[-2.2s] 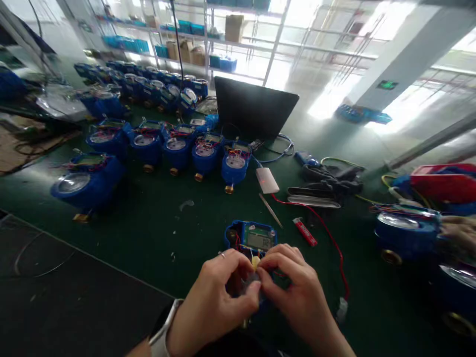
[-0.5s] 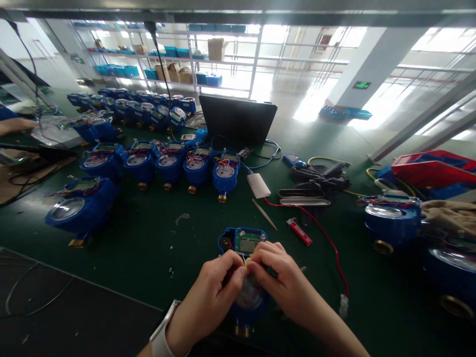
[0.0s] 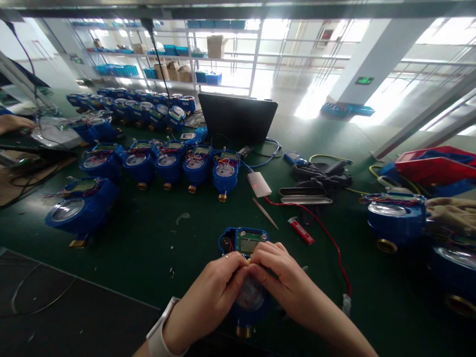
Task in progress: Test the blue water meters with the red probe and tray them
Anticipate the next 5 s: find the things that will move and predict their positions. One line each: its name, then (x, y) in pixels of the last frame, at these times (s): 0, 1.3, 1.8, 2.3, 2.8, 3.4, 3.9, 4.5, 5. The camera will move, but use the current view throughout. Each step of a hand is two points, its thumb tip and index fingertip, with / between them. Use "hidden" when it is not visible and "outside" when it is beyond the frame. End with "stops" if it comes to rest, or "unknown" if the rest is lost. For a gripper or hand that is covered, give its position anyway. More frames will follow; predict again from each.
piece of yellow tape: (248, 262) (250, 274) (252, 269) (242, 268) (248, 272) (248, 272) (247, 268) (247, 276) (255, 273)
left hand: (250, 268)/(249, 285) (229, 266)/(237, 274) (246, 270)/(254, 272) (231, 266)/(237, 274) (238, 269)/(243, 280) (245, 274)/(244, 276) (237, 264)/(241, 279) (239, 266)/(240, 285) (229, 269)/(228, 260)
right hand: (245, 264)/(253, 282) (255, 265)/(256, 285) (254, 265)/(255, 285) (257, 268)/(259, 288) (248, 264)/(251, 283) (248, 262)/(251, 283) (249, 262)/(250, 283) (252, 265)/(252, 285) (258, 258)/(258, 282)

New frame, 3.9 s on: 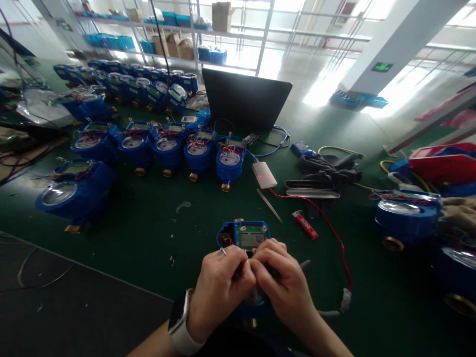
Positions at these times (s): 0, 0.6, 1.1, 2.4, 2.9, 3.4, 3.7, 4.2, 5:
piece of yellow tape: (249, 261) (250, 271) (258, 268) (301, 231) (308, 237) (272, 222) stops
left hand: (241, 259)/(245, 275) (244, 261)/(244, 280) (233, 264)/(232, 254) (230, 280)/(241, 280) (227, 288)/(240, 284) (199, 287)/(215, 281) (217, 278)/(228, 275) (225, 277)/(235, 283) (228, 271)/(236, 279)
right hand: (254, 257)/(254, 279) (257, 260)/(257, 281) (265, 254)/(264, 279) (306, 239)/(305, 228) (313, 238)/(314, 236) (291, 243)/(291, 218) (256, 263)/(252, 252) (251, 259)/(244, 262) (249, 256)/(245, 262)

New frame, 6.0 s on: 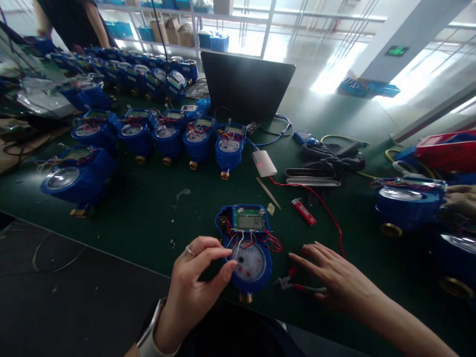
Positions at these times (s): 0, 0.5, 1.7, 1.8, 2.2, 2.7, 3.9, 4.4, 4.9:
red-handled cutting pliers: (293, 283) (291, 273) (306, 242) (303, 237) (300, 262) stops
left hand: (230, 258)/(232, 255) (233, 257)/(238, 257) (228, 263)/(236, 264) (225, 264)/(234, 266) (215, 270)/(226, 273) (190, 284)/(201, 294) (241, 234)/(227, 200) (244, 230)/(230, 201) (240, 230)/(230, 201)
right hand: (326, 286)/(290, 256) (295, 287)/(282, 283) (306, 252)/(294, 241) (305, 249)/(305, 233) (265, 243)/(260, 206) (263, 237)/(244, 201) (272, 236)/(261, 191) (393, 238)/(382, 245) (352, 258)/(346, 263)

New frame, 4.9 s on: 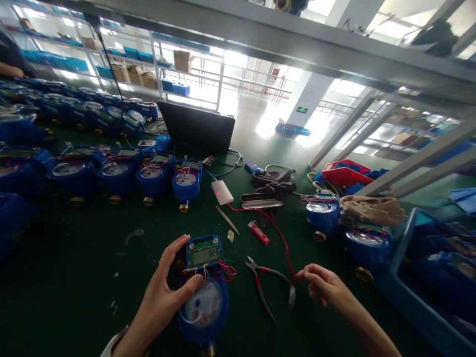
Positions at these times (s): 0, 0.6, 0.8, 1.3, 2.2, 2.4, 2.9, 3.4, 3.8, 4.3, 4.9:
blue water meter: (203, 291) (201, 283) (203, 280) (204, 278) (202, 278) (203, 279) (203, 282) stops
red probe cable with grey plug: (293, 292) (279, 254) (243, 241) (231, 248) (223, 250) (221, 248) stops
left hand: (196, 268)/(187, 237) (218, 284)/(226, 258) (221, 284)/(233, 268) (225, 288)/(232, 269) (223, 290)/(229, 273) stops
right hand: (298, 271)/(297, 277) (284, 242)/(278, 244) (249, 242)/(248, 237) (233, 251)/(231, 246) (225, 253)/(222, 251) (222, 253)/(221, 251) stops

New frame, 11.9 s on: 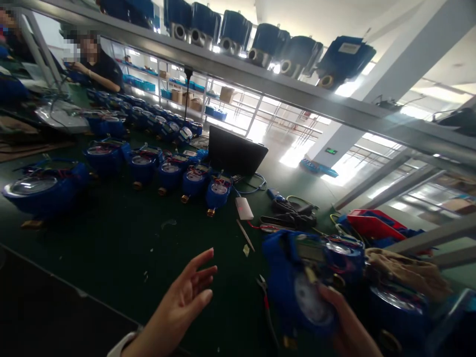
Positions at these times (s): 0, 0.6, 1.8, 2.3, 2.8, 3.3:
blue water meter: (301, 285) (212, 284) (206, 282) stops
piece of yellow tape: (309, 275) (211, 272) hidden (201, 266) (195, 261) (202, 262)
left hand: (211, 283)/(211, 252) (198, 283)/(181, 251) (209, 265)/(209, 274) (198, 269)/(200, 275) (190, 264)/(195, 268) (199, 268)/(203, 271)
right hand: (310, 284)/(300, 284) (217, 277)/(213, 267) (226, 274)/(214, 272) (208, 260)/(202, 265) (200, 260)/(195, 263) (204, 259)/(201, 266)

